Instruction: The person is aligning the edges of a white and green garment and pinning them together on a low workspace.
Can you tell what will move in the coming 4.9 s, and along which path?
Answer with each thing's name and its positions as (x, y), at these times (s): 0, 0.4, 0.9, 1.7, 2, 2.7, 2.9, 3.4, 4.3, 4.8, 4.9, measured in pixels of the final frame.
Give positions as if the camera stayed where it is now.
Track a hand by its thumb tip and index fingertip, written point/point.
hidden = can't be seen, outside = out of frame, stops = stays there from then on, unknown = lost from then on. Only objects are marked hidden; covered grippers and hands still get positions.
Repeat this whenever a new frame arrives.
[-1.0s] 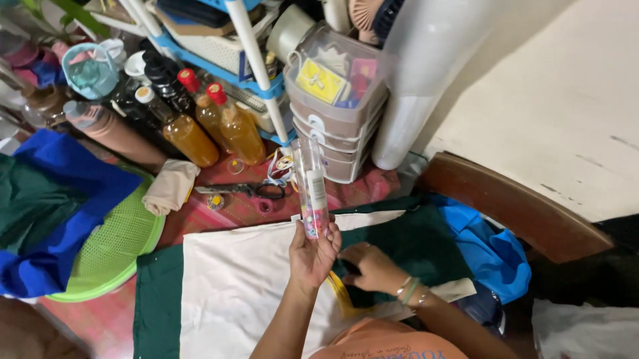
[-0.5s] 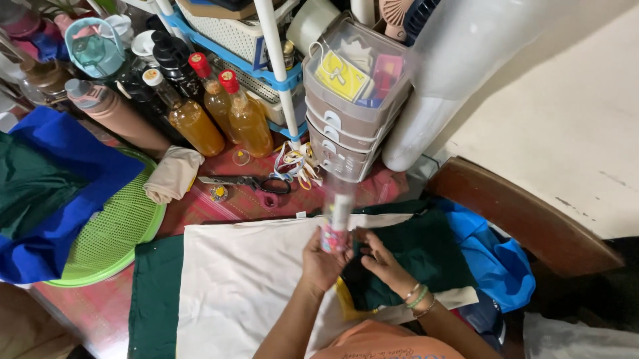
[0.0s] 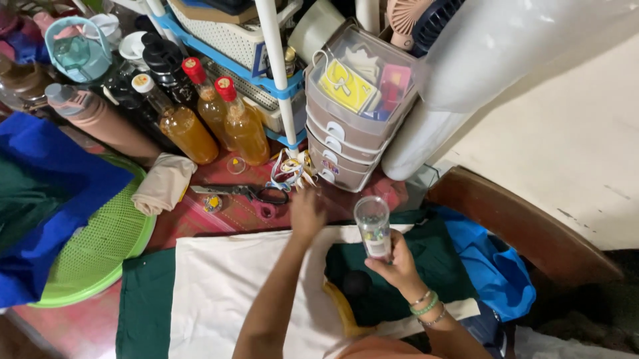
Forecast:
clear plastic tube of pins: (374, 231) (377, 240) (376, 245) (379, 245) (379, 247) (349, 210) (329, 199) (312, 182) (280, 161) stops
tangled bundle of white and yellow strips: (295, 170) (297, 166) (314, 181) (314, 181) (314, 181) (295, 175) (295, 176) (289, 171) (291, 177) stops
left hand: (326, 206)/(323, 195) (320, 192)/(317, 176) (282, 176)/(278, 162) (225, 184)/(220, 185) (241, 177)/(230, 181) (300, 186)/(281, 169) (297, 190)/(277, 174) (282, 192)/(275, 170) (280, 192)/(268, 172) stops
right hand: (369, 263)/(379, 232) (372, 270)/(381, 241) (373, 275)/(380, 246) (376, 278)/(383, 248) (376, 278)/(384, 249) (356, 235)/(366, 207) (345, 225)/(349, 195) (327, 199)/(330, 180) (273, 167)/(263, 145) (273, 163)/(270, 136) (275, 164)/(270, 134)

